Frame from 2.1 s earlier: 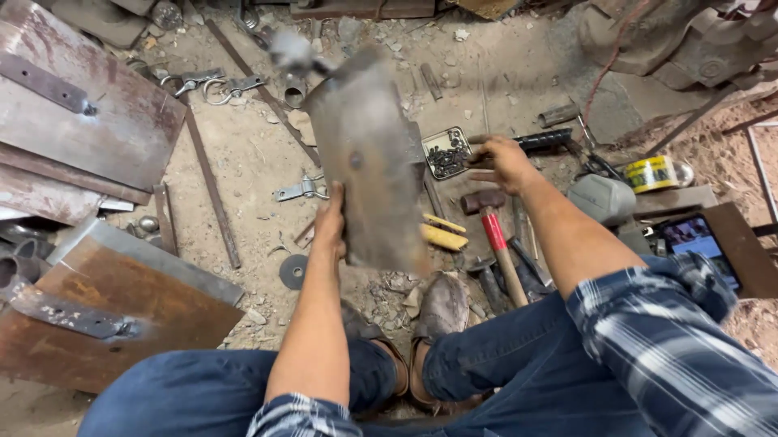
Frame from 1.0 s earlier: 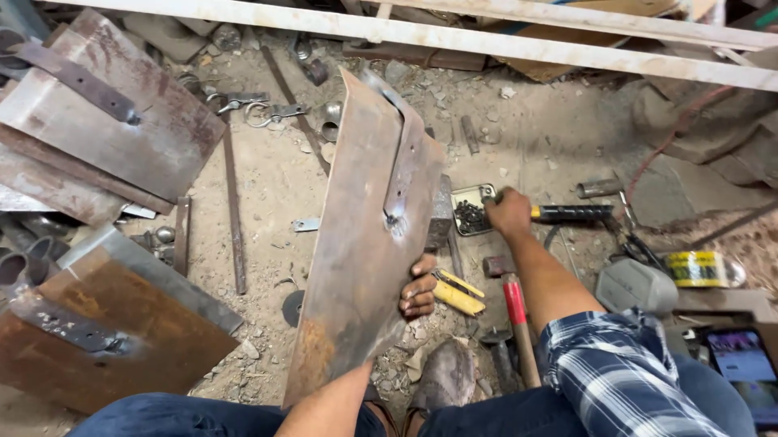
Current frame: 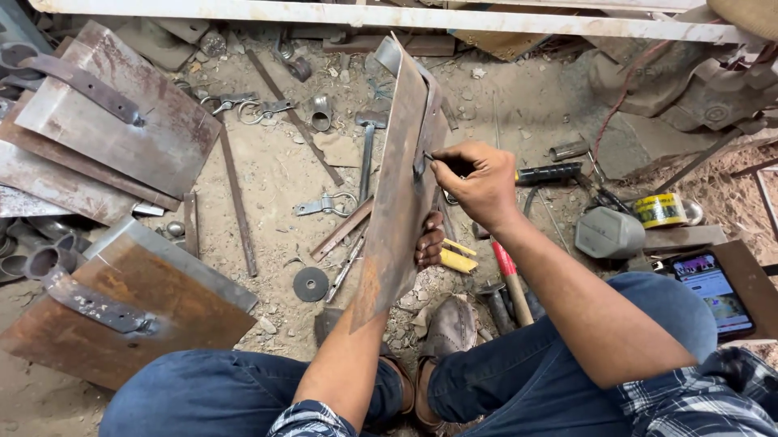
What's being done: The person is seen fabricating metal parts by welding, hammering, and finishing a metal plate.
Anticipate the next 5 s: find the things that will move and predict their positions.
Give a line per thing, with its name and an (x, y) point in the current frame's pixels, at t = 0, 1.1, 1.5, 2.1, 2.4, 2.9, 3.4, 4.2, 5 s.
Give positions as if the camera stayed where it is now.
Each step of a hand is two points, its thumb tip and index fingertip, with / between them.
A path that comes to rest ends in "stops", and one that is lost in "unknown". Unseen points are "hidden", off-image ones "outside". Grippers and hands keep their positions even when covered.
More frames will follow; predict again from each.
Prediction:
steel hoe blade with ring socket: (399, 188) (435, 203) (422, 205) (423, 210) (422, 211) (418, 211) (420, 206) (422, 205) (423, 214)
left hand: (404, 196)/(423, 229) (405, 210)/(408, 216) (395, 216)/(383, 215) (397, 220)/(382, 221) (397, 219)/(378, 223) (398, 219)/(374, 224) (401, 216)/(382, 226) (403, 215)/(383, 219) (402, 224)/(380, 234)
right hand: (438, 162)/(439, 154) (449, 176)/(450, 168) (491, 148)/(445, 153) (484, 153)/(447, 160) (475, 158)/(454, 167) (459, 175)/(459, 184) (461, 170)/(463, 181) (508, 204)/(510, 205) (483, 185)/(482, 186)

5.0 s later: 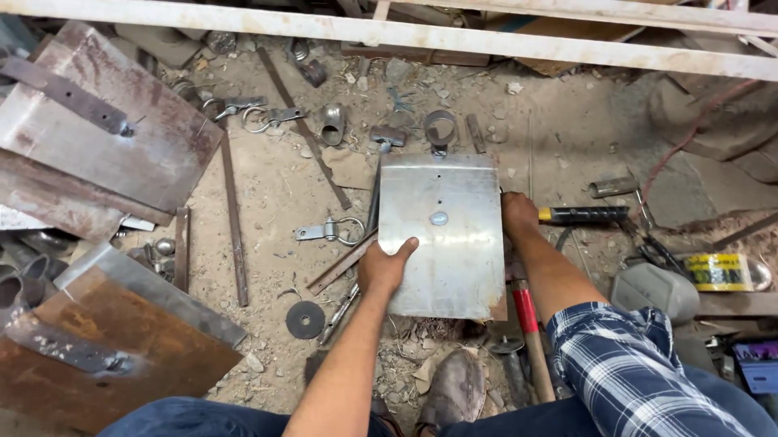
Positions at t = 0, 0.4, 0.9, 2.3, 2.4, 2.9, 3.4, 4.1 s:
yellow and black welding electrode holder: (582, 215) (582, 215) (582, 215) (582, 215) (582, 215) (562, 213) (558, 212) (655, 296)
small dark metal nut: hidden hidden (519, 203) (442, 196) stops
right hand: (506, 203)/(506, 204) (497, 209)/(498, 209) (514, 204)/(517, 200) (444, 203)/(443, 192) (458, 197)/(458, 181) (576, 231)/(579, 194) (567, 218)/(563, 206) (654, 288)/(639, 274)

